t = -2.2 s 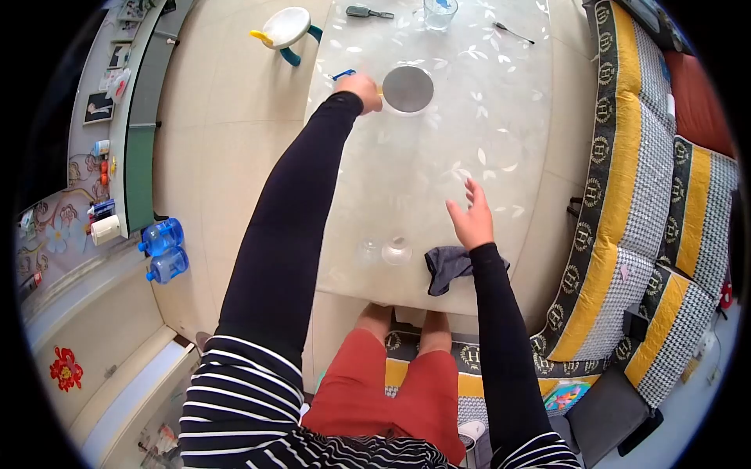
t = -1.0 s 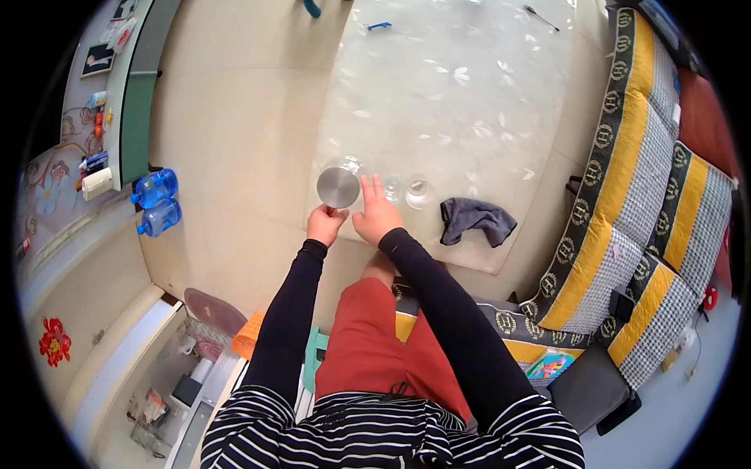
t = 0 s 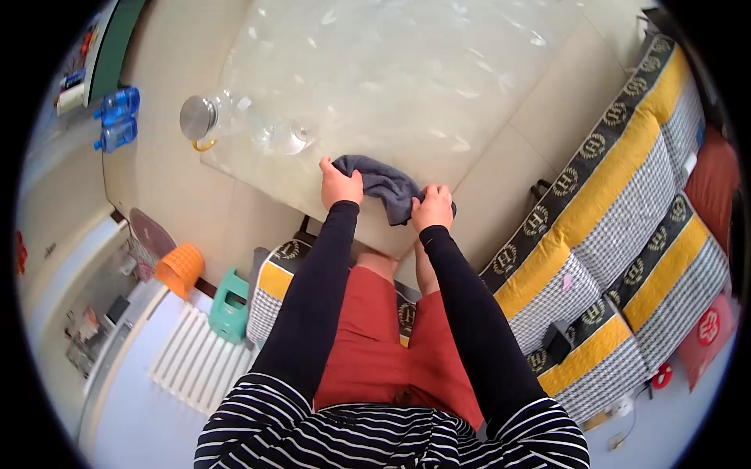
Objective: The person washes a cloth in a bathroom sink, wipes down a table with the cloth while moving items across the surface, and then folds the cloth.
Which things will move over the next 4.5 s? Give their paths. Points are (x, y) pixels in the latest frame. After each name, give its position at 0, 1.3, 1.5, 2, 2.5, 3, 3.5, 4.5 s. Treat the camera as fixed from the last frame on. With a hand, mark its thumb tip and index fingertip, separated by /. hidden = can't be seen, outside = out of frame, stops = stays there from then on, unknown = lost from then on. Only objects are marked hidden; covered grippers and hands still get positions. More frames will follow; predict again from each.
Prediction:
gray and yellow cloth: (388, 185) (370, 118) (386, 60) (409, 56) (392, 198) (519, 5) (438, 154) (513, 29)
left hand: (354, 171)/(331, 160) (371, 111)/(339, 129) (404, 41)/(369, 41) (433, 63)/(419, 43) (402, 200)/(373, 206) (537, 8)/outside (456, 162)/(438, 141) (532, 36)/(516, 19)
right hand: (417, 200)/(427, 193) (428, 117)/(405, 101) (461, 69)/(443, 54) (469, 93)/(453, 83) (448, 190)/(436, 187) (562, 45)/(557, 42) (504, 176)/(491, 175) (560, 70)/(554, 64)

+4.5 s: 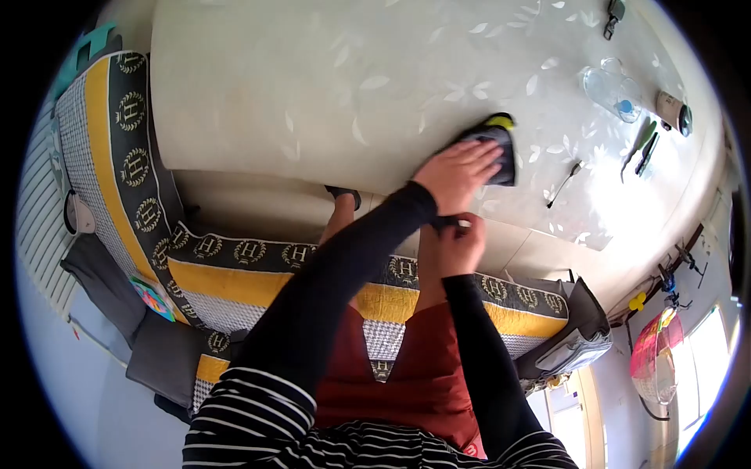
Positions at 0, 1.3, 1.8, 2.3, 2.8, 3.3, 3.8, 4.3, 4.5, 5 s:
gray and yellow cloth: (479, 162) (369, 61) outside outside outside outside outside outside outside (550, 73)
blue keychain bottle opener: outside outside outside outside (629, 170) (621, 159) stops
glass mug with blue print: (613, 93) (613, 93) (613, 93) (613, 93) (613, 93) (613, 93) (613, 93) (613, 93) (613, 97) (664, 117)
left hand: (481, 187)/(497, 162) (366, 49)/(352, 12) outside outside outside outside (567, 3)/(592, 5) outside (550, 0)/outside (572, 105)/(592, 92)
right hand: (454, 226)/(458, 217) (513, 153)/(517, 146) outside outside (624, 174)/(625, 179) (604, 162)/(612, 167) (600, 168)/(608, 170) (607, 130)/(650, 135) (603, 96)/(646, 99) (651, 113)/(689, 119)

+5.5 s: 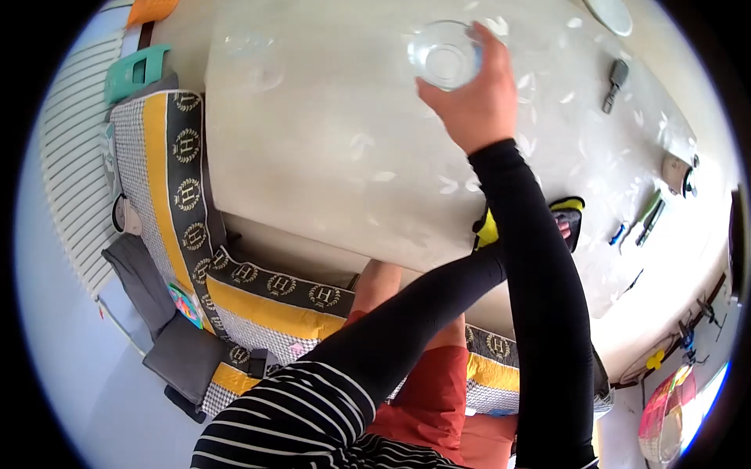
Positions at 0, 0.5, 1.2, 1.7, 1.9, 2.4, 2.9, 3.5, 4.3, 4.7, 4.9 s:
gray and yellow cloth: (540, 225) (541, 234) (463, 211) (467, 187) (564, 258) (643, 318) (617, 315) (431, 165) (408, 208) (287, 204) (428, 238)
glass mug with blue print: (446, 55) (343, 46) stops
short black USB cable: hidden hidden (532, 281) (539, 334) (520, 367) (520, 372) (554, 351) (571, 278) stops
left hand: (548, 251)/(566, 234) (534, 269)/(549, 248) (451, 186)/(469, 151) (469, 192)/(482, 158) (555, 276)/(576, 253) (639, 318)/(650, 307) (615, 306)/(624, 294) (436, 188)/(439, 147) (417, 229)/(429, 218) (309, 212)/(287, 188) (442, 263)/(438, 234)
right hand: (423, 77)/(474, 24) (319, 78)/(350, 11) (530, 291)/(541, 286) (528, 340)/(530, 341) (515, 365)/(516, 367) (510, 376)/(512, 376) (545, 355)/(545, 358) (562, 289)/(569, 290) (525, 258)/(536, 247) (456, 268)/(468, 252) (506, 284)/(518, 274)

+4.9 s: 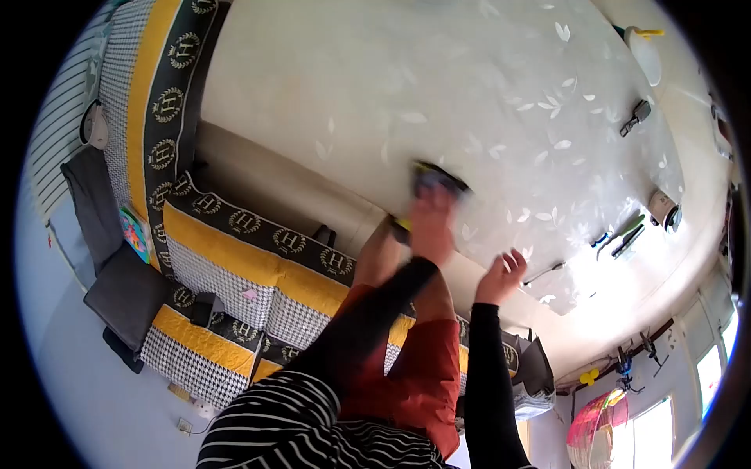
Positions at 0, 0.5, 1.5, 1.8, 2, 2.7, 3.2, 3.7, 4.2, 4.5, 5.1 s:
gray and yellow cloth: (434, 193) (360, 142) (510, 51) (526, 14) (581, 26) (603, 174) (619, 153) (603, 176) (607, 171) (496, 225) (326, 134)
dark car key fob with clip: (637, 116) (637, 116) (637, 115) (599, 163) (597, 201) (549, 267) (536, 278) (542, 281) (541, 281) (575, 256) (568, 198)
left hand: (442, 222)/(446, 192) (353, 168)/(367, 149) (520, 41)/(515, 13) (554, 5)/outside (596, 39)/(603, 22) (593, 197)/(604, 208) (623, 174)/(631, 177) (601, 200)/(611, 204) (607, 192)/(620, 193) (495, 253)/(509, 254) (331, 161)/(334, 129)
right hand: (500, 257)/(512, 251) (538, 254)/(548, 249) (631, 114)/(637, 123) (599, 172)/(608, 168) (596, 206)/(603, 204) (549, 269)/(555, 270) (535, 282)/(541, 282) (541, 284)/(547, 285) (541, 282)/(541, 284) (577, 255)/(576, 258) (568, 206)/(579, 210)

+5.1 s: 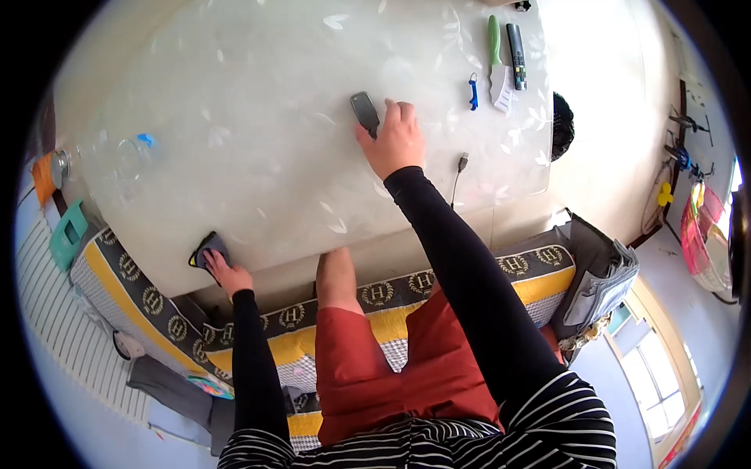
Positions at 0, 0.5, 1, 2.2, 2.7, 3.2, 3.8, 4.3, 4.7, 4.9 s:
gray and yellow cloth: (211, 256) (355, 227) (505, 231) (526, 156) (523, 169) (503, 247) (501, 406) outside outside outside
left hand: (230, 265)/(212, 248) (378, 231)/(347, 215) (493, 249)/(487, 218) (539, 160)/(537, 139) (537, 179)/(538, 158) (512, 263)/(516, 228) (489, 450)/(474, 423) outside (556, 468)/outside outside/(606, 462)
right hand: (365, 123)/(387, 109) (498, 196)/(507, 191) (528, 228)/(523, 228) (526, 252)/(525, 251) (522, 251)/(520, 250) (524, 243)/(511, 239) (538, 384)/(522, 353) unknown

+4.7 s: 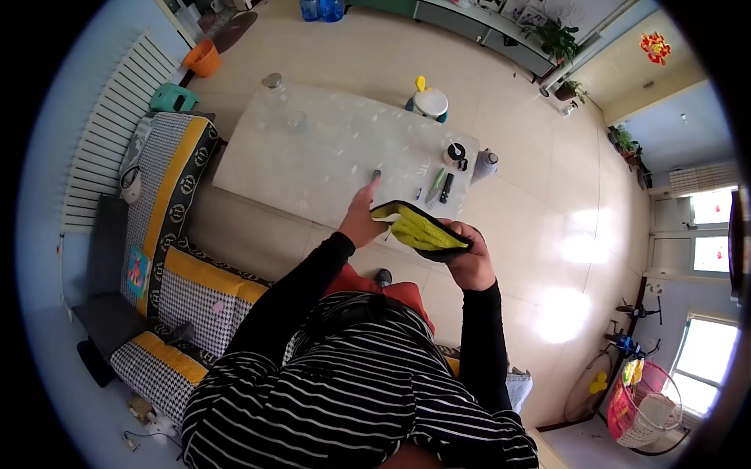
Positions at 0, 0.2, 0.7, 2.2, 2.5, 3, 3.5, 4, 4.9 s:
gray and yellow cloth: (422, 231) (447, 244) (403, 251) (279, 231) (276, 213) (270, 208) (256, 182) (232, 159) (200, 115)
left hand: (388, 224)/(381, 187) (411, 247)/(416, 225) (372, 226)/(381, 228) (247, 250)/(254, 240) (242, 238)/(239, 220) (232, 229)/(235, 219) (233, 193)/(234, 199) (206, 162)/(210, 165) (192, 121)/(201, 122)
right hand: (451, 262)/(452, 241) (482, 266)/(475, 232) (445, 244)/(428, 232) (302, 237)/(306, 213) (316, 212)/(312, 194) (314, 192)/(311, 189) (276, 165)/(282, 170) (258, 151)/(264, 151) (186, 143)/(195, 123)

